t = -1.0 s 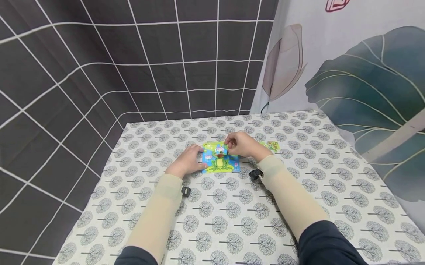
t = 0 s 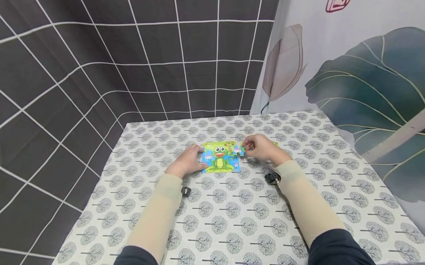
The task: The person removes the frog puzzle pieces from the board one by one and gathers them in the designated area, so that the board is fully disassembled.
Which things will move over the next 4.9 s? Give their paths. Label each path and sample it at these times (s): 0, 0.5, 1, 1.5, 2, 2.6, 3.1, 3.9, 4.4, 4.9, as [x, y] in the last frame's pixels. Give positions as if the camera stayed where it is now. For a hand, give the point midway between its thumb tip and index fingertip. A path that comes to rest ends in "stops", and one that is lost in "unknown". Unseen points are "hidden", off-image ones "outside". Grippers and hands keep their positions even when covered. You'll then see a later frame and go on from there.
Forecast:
left hand: [208, 159] [208, 159] [208, 158] [208, 158] [208, 158] [208, 158] [208, 158] [213, 161] [218, 166] [219, 168]
right hand: [248, 151] [253, 153] [255, 156] [255, 157] [255, 158] [255, 157] [248, 154] [229, 155] [228, 157] [225, 157]

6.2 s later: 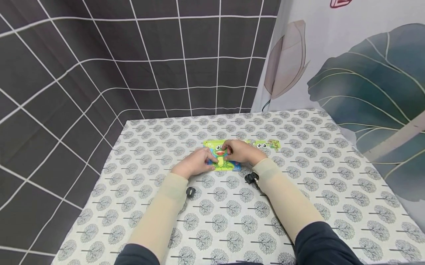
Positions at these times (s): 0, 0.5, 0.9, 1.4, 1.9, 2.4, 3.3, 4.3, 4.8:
frog mouth puzzle piece: [220, 155] [220, 154] [221, 154] [222, 154] [221, 153] [226, 150] [241, 151] [255, 152] [260, 155]
right hand: [226, 155] [226, 154] [228, 152] [228, 152] [228, 151] [232, 146] [248, 148] [261, 150] [267, 153]

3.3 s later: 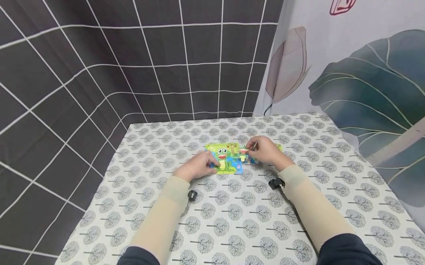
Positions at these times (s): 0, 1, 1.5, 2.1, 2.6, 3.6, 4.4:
frog mouth puzzle piece: [243, 155] [256, 155] [261, 158] [264, 159] stops
left hand: [221, 170] [222, 170] [221, 170] [221, 170] [221, 170] [222, 170] [230, 170]
right hand: [250, 152] [263, 153] [268, 157] [272, 159] [272, 159] [272, 158] [261, 152]

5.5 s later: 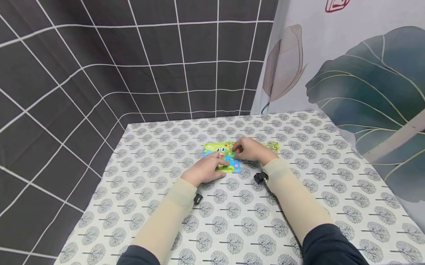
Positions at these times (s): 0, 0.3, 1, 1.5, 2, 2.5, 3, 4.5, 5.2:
blue and green pond puzzle piece: [231, 156] [231, 156] [231, 156] [230, 155] [231, 155] [231, 155] [231, 154] [235, 150] [249, 150]
right hand: [236, 156] [235, 157] [236, 157] [236, 153] [235, 152] [236, 152] [237, 149] [243, 146] [257, 147]

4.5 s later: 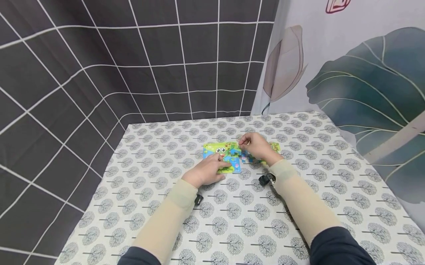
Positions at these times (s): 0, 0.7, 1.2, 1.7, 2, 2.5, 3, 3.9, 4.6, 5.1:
blue and green pond puzzle piece: [235, 151] [249, 151] [256, 149] [263, 150] [266, 151] [273, 154] [276, 157] stops
left hand: [232, 172] [232, 172] [232, 172] [232, 172] [232, 172] [232, 172] [232, 172] [232, 172] [232, 172] [222, 166]
right hand: [243, 146] [257, 147] [265, 145] [271, 144] [276, 146] [282, 150] [285, 154] [285, 156] [284, 155] [278, 149]

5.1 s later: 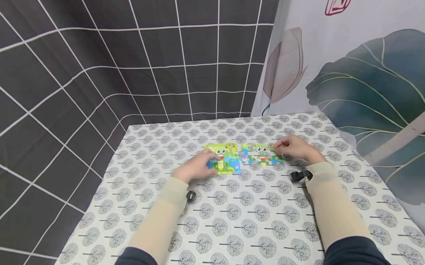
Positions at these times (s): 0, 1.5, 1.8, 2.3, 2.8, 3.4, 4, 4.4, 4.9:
left hand: [222, 167] [208, 165] stops
right hand: [278, 150] [231, 153] [225, 157] [219, 163] [217, 166] stops

